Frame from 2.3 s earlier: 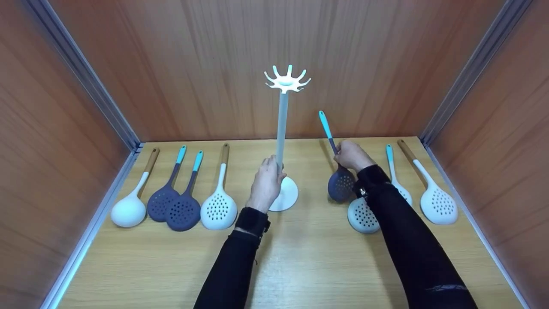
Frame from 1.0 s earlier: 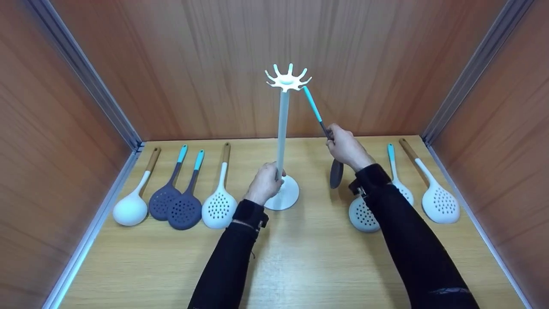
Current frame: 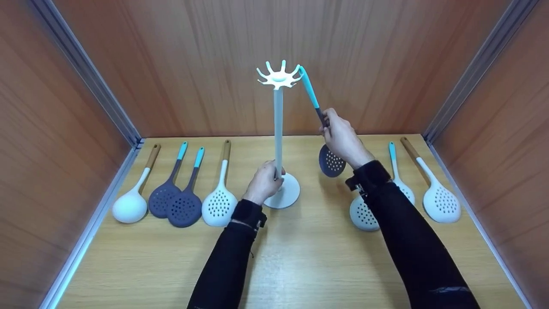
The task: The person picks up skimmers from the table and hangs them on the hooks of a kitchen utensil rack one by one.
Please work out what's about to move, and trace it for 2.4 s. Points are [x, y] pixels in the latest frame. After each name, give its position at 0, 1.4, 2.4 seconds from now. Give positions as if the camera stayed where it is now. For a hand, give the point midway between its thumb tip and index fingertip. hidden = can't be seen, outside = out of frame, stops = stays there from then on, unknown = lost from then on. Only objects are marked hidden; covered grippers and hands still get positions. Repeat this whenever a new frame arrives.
dark gray skimmer with turquoise handle: [324, 124] [319, 105] [322, 102]
right hand: [320, 123] [315, 106] [318, 103]

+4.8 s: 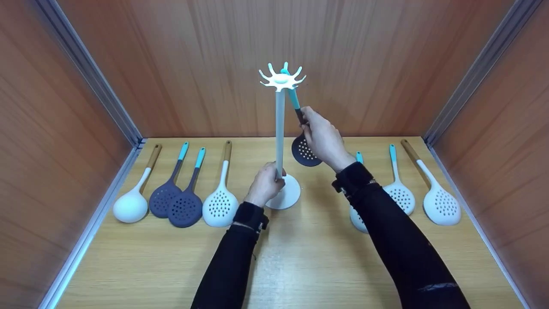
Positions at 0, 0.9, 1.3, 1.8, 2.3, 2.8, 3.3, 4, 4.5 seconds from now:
dark gray skimmer with turquoise handle: [301, 118] [288, 119] stops
right hand: [297, 121] [283, 123] [282, 124] [287, 128] [297, 135] [312, 144] [325, 150] [341, 160] [350, 165]

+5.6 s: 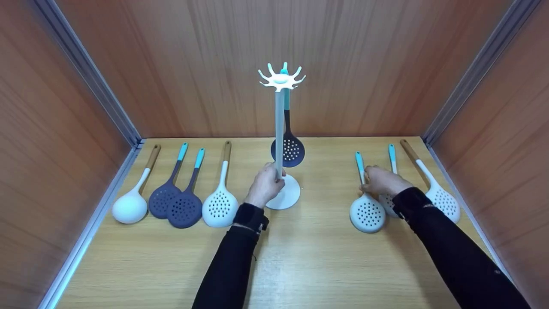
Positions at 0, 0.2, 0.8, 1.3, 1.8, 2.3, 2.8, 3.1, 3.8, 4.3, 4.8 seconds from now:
light gray skimmer with turquoise handle: [365, 192] [365, 192] [365, 192] [364, 192] [365, 191] [363, 188] [361, 181] [361, 176] [360, 163] [358, 154] [356, 147]
right hand: [361, 181] [361, 187] [360, 190] [359, 190] [359, 187] [357, 181] [355, 174] [354, 170] [353, 159] [353, 152] [352, 146]

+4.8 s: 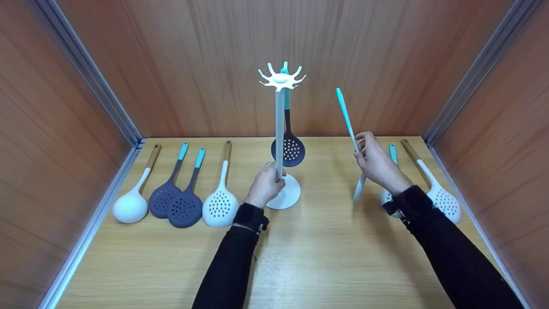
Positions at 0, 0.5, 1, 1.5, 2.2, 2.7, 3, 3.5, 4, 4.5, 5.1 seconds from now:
light gray skimmer with turquoise handle: [356, 147] [353, 141] [350, 136] [345, 131] [340, 126] [337, 125] [336, 123] [333, 123] [332, 123] [331, 124] [328, 127]
right hand: [352, 146] [348, 141] [347, 136] [342, 132] [337, 128] [334, 126] [332, 125] [331, 124] [329, 124] [328, 125] [324, 127]

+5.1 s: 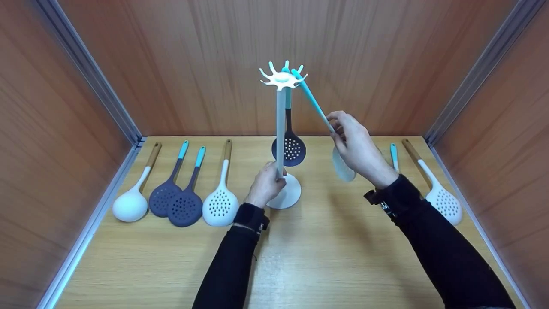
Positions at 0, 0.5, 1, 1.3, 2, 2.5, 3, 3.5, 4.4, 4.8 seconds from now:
light gray skimmer with turquoise handle: [329, 126] [324, 128] [318, 130] [315, 131] [307, 131] [303, 129] [300, 127] stops
right hand: [325, 127] [320, 130] [315, 133] [311, 134] [304, 135] [299, 135] [295, 137] [296, 138] [316, 143] [328, 144]

